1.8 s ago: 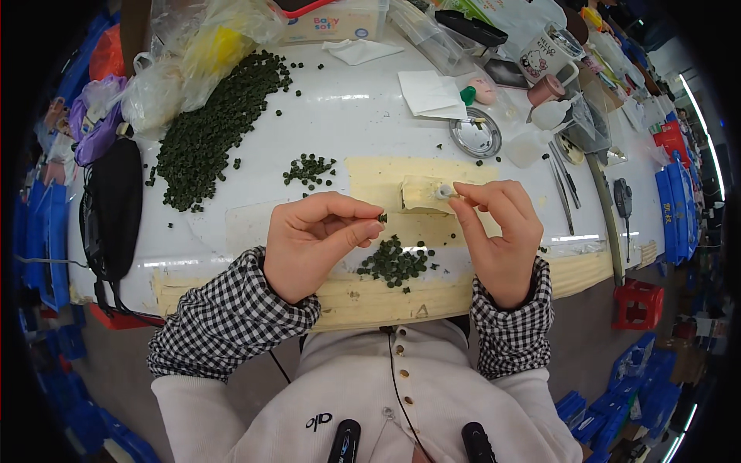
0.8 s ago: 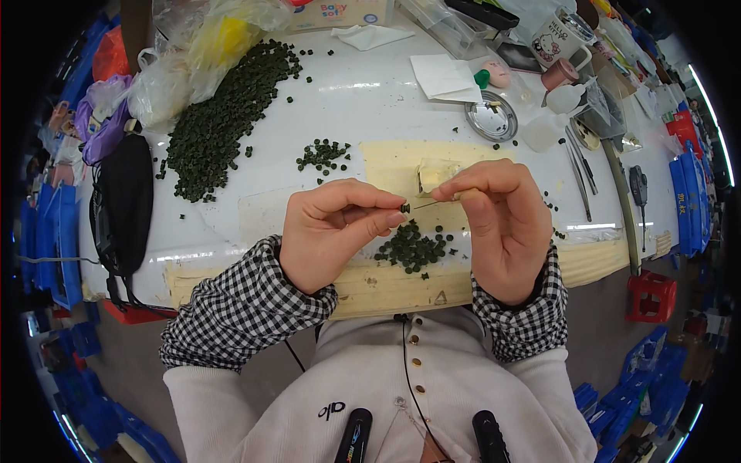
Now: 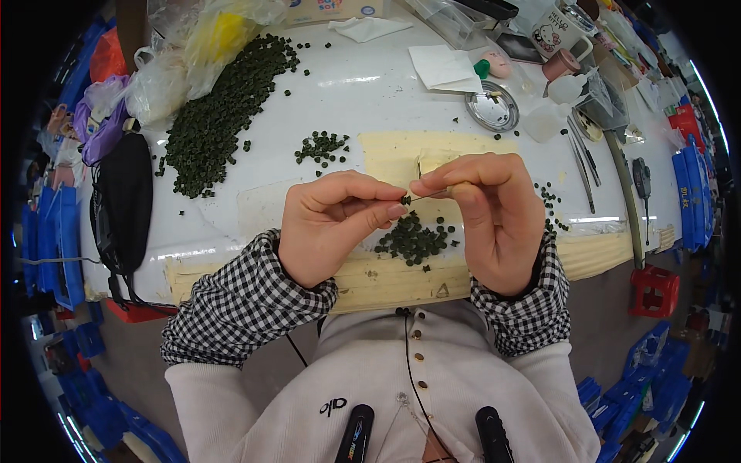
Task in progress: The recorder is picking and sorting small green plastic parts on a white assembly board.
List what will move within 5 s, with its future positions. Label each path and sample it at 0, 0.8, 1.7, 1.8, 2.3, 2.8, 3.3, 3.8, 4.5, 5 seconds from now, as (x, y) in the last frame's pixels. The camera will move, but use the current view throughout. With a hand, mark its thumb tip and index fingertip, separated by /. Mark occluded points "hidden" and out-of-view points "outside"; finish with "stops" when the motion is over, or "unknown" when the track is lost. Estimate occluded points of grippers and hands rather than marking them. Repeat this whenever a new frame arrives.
thin glue applicator with wooden handle: (435, 193) (466, 152) stops
small dark green plastic part: (405, 200) (403, 196) (403, 204) (404, 205) (404, 207) (414, 216) hidden hidden hidden hidden
left hand: (391, 212)/(398, 194) (388, 210)/(395, 191) (391, 216)/(400, 198) (391, 215)/(401, 199) (389, 217)/(399, 201) (396, 234)/(406, 224) (336, 177)/(335, 166) (358, 217)/(366, 208) (386, 201)/(385, 194) (409, 197)/(414, 190)
right hand: (454, 182)/(452, 175) (460, 204)/(454, 171) (423, 234)/(408, 199) (424, 234)/(409, 199) (425, 236)/(410, 201) (496, 207)/(495, 176) (508, 204)/(509, 181) (556, 214)/(558, 206) (536, 217)/(541, 216) (467, 230)/(468, 213)

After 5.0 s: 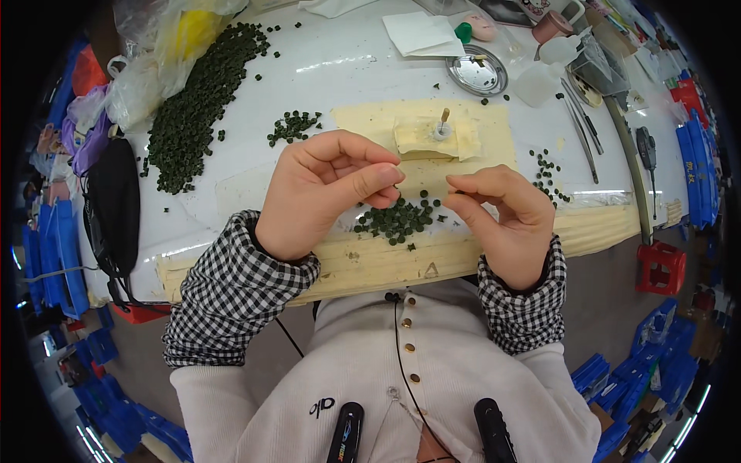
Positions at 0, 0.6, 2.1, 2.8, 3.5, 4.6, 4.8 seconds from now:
small dark green plastic part: (396, 185) (404, 173) (411, 198) (413, 194) (413, 183) (402, 179) (403, 177)
tiny dark green plastic disc: hidden hidden (426, 193) (420, 192) (421, 181) (404, 179) (405, 177)
left hand: (384, 170)/(390, 162) (390, 177)/(403, 158) (396, 207)/(401, 191) (396, 202)/(399, 189) (394, 191)/(405, 174) (385, 185)/(398, 174) (385, 191)/(395, 171)
right hand: (453, 203)/(453, 184) (442, 195)/(441, 176) (435, 200)/(436, 184) (430, 202)/(418, 184) (429, 191)/(427, 175) (424, 206)/(412, 178) (425, 206)/(412, 176)

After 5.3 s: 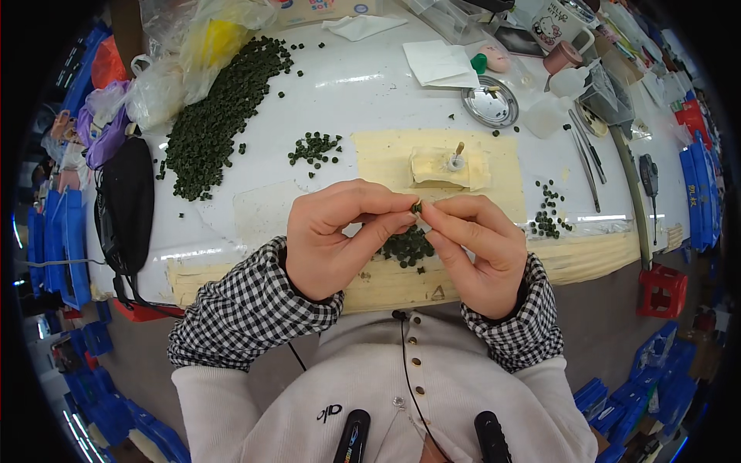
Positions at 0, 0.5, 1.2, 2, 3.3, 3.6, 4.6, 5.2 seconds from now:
thin glue applicator with wooden handle: (460, 149) (460, 149) (456, 151) (435, 194) (462, 151) stops
left hand: (392, 221)/(407, 204) (392, 221)/(407, 205) (392, 218)/(404, 201) (395, 221)/(408, 203) (388, 211)/(402, 191) (385, 211)/(401, 192) (389, 224)/(401, 209) (326, 154)/(333, 139)
right hand: (433, 235)/(424, 207) (432, 233)/(422, 203) (474, 154)/(477, 145) (451, 185)/(446, 174) (431, 229)/(417, 194) (428, 231)/(412, 195) (499, 190)/(498, 162) (542, 183)/(546, 179)

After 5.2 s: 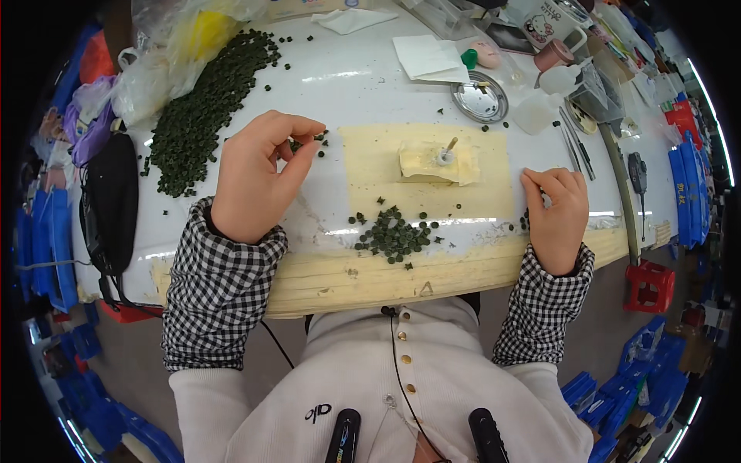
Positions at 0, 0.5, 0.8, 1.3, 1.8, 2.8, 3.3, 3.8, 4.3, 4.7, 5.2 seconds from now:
small dark green plastic part: hidden hidden hidden hidden (395, 165) (396, 181) (393, 181) (394, 187) (395, 192) (395, 189) (392, 181)
left hand: (312, 149)/(319, 134) (319, 158)/(317, 150) (356, 183)/(358, 172) (375, 199)/(389, 182) (380, 177)/(393, 149) (374, 201)/(389, 178) (373, 197)/(385, 173) (375, 199)/(389, 180) (372, 202)/(391, 185) (375, 197)/(386, 176) (373, 194)/(382, 175)
right hand: (530, 179)/(534, 175) (526, 179)/(534, 181) (524, 182)/(529, 180) (521, 187)/(527, 183) (423, 181)/(420, 159) (415, 189)/(412, 172) (414, 191)/(409, 174) (413, 194)/(407, 183) (413, 198)/(407, 186) (414, 198)/(409, 184) (418, 185)/(413, 170)

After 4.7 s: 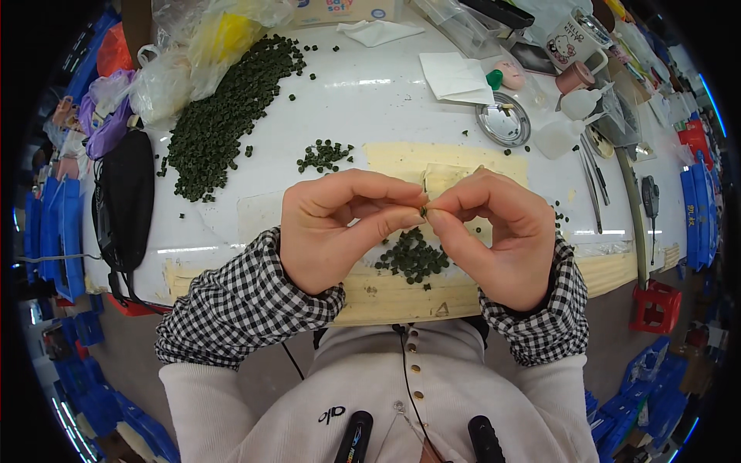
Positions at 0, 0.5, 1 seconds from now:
right hand: (440, 223)/(437, 209) (446, 211)/(442, 195) (437, 213)/(428, 195)

